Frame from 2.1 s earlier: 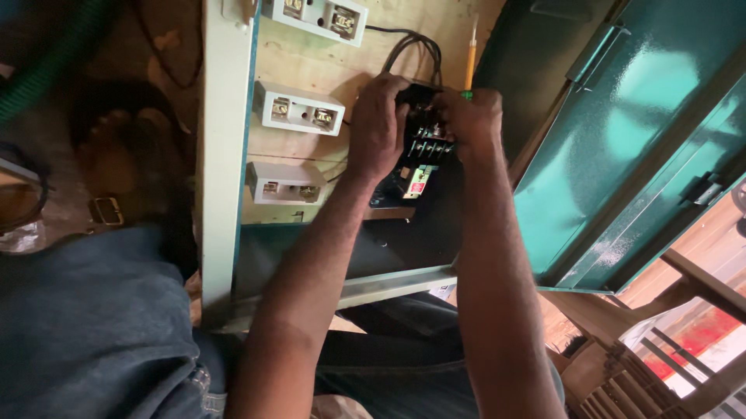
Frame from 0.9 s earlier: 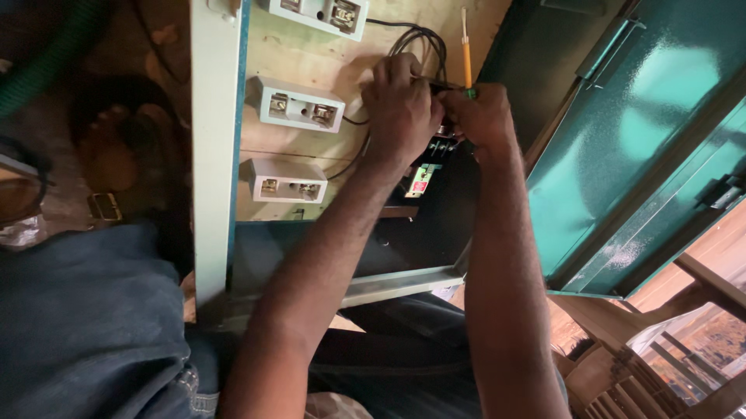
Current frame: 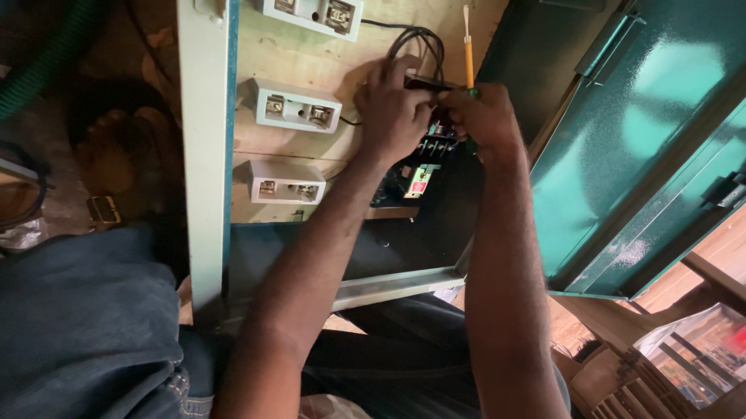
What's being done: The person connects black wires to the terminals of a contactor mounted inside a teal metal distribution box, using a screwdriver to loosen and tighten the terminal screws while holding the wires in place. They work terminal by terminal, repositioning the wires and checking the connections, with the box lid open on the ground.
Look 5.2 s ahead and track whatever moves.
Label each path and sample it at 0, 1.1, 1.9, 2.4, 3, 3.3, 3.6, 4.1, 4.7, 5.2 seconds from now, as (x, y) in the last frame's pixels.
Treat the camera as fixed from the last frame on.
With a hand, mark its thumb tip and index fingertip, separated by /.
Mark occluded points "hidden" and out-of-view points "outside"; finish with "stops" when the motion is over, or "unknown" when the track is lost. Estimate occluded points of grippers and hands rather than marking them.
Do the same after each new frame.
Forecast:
screwdriver with yellow shaft and green handle: (470, 72) (449, 81) (448, 84) (477, 78) (453, 79) (472, 73) stops
left hand: (423, 109)/(427, 105) (407, 117)/(418, 96) (405, 113)/(418, 100) (403, 115)/(423, 95) (405, 112)/(421, 96) (403, 113)/(421, 97) (401, 115)/(421, 97) (402, 113)/(422, 92) stops
right hand: (446, 96)/(449, 109) (438, 105)/(429, 98) (440, 106)/(430, 95) (451, 99)/(448, 90) (432, 95)/(447, 105) (447, 94)/(451, 109) (448, 94)/(454, 113) (450, 94)/(448, 109) stops

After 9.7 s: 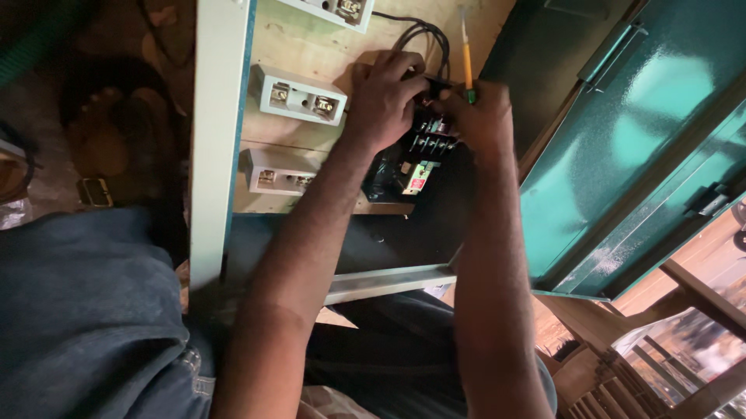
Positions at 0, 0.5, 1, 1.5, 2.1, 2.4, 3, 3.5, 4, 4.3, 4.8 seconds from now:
screwdriver with yellow shaft and green handle: (469, 73) (449, 90) (444, 91) (436, 94) (435, 93) (431, 95) (460, 79) (449, 72) (456, 79) (475, 78) (445, 96)
right hand: (447, 93)/(448, 99) (441, 102)/(441, 85) (442, 104)/(444, 88) (443, 110)/(447, 91) (440, 106)/(447, 89) (443, 108)/(439, 84) (435, 95)/(445, 109) (430, 90)/(449, 92) (436, 102)/(431, 101) (451, 98)/(450, 84) (449, 94)/(431, 83)

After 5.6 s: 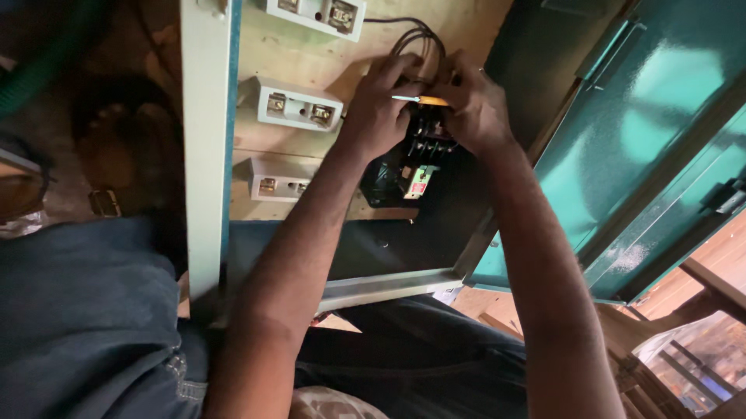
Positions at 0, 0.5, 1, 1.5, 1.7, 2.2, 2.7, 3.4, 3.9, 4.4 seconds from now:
screwdriver with yellow shaft and green handle: (439, 102) (436, 106) (435, 93) (469, 142) (464, 141) (452, 133) (448, 131) (444, 127) (444, 134) (447, 138)
bunch of black wires: (423, 36) (423, 38) (422, 36) (421, 35) (421, 34) (419, 31) (420, 32) (417, 32) (416, 35) (409, 23)
left hand: (404, 107)/(420, 90) (420, 102)/(424, 95) (408, 103)/(421, 96) (406, 103)/(417, 99) (406, 102)/(416, 99) (407, 102)/(418, 96) (406, 103)/(418, 97) (404, 103)/(420, 94) (401, 103)/(417, 98) (429, 77)/(433, 64)
right hand: (441, 106)/(426, 92) (440, 104)/(432, 94) (438, 99)/(423, 84) (476, 166)/(476, 126) (476, 169)/(478, 141) (465, 159)/(459, 131) (458, 146)/(471, 147) (452, 144)/(470, 136) (453, 151)/(469, 152) (453, 158)/(471, 145)

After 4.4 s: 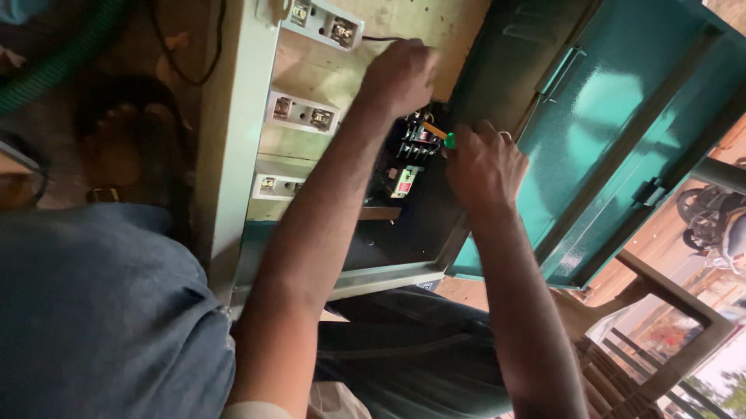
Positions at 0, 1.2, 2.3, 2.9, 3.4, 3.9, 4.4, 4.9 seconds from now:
left hand: (419, 86)/(422, 76) (435, 85)/(444, 80) (424, 116)/(431, 118) unknown
right hand: (445, 152)/(461, 141) (449, 156)/(458, 146) (448, 155)/(456, 146) (440, 152)/(455, 154) (430, 149)/(449, 161) (437, 149)/(453, 141) (438, 150)/(448, 148) (436, 156)/(448, 154)

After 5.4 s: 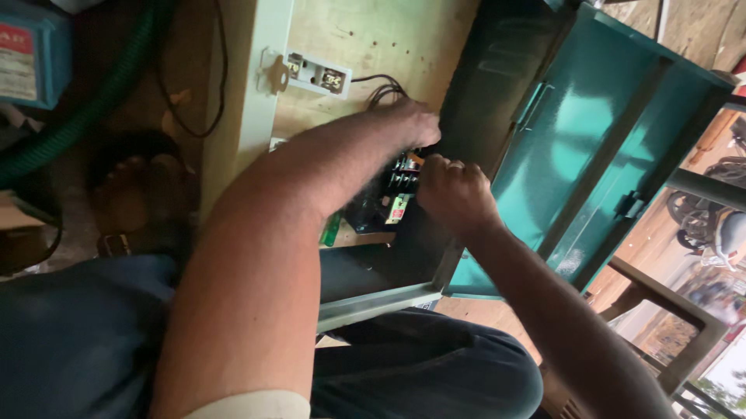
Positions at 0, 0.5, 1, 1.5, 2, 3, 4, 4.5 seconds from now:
screwdriver with yellow shaft and green handle: (418, 161) (415, 165) (418, 165) (423, 170) (419, 169) (422, 166) (430, 172) (428, 170)

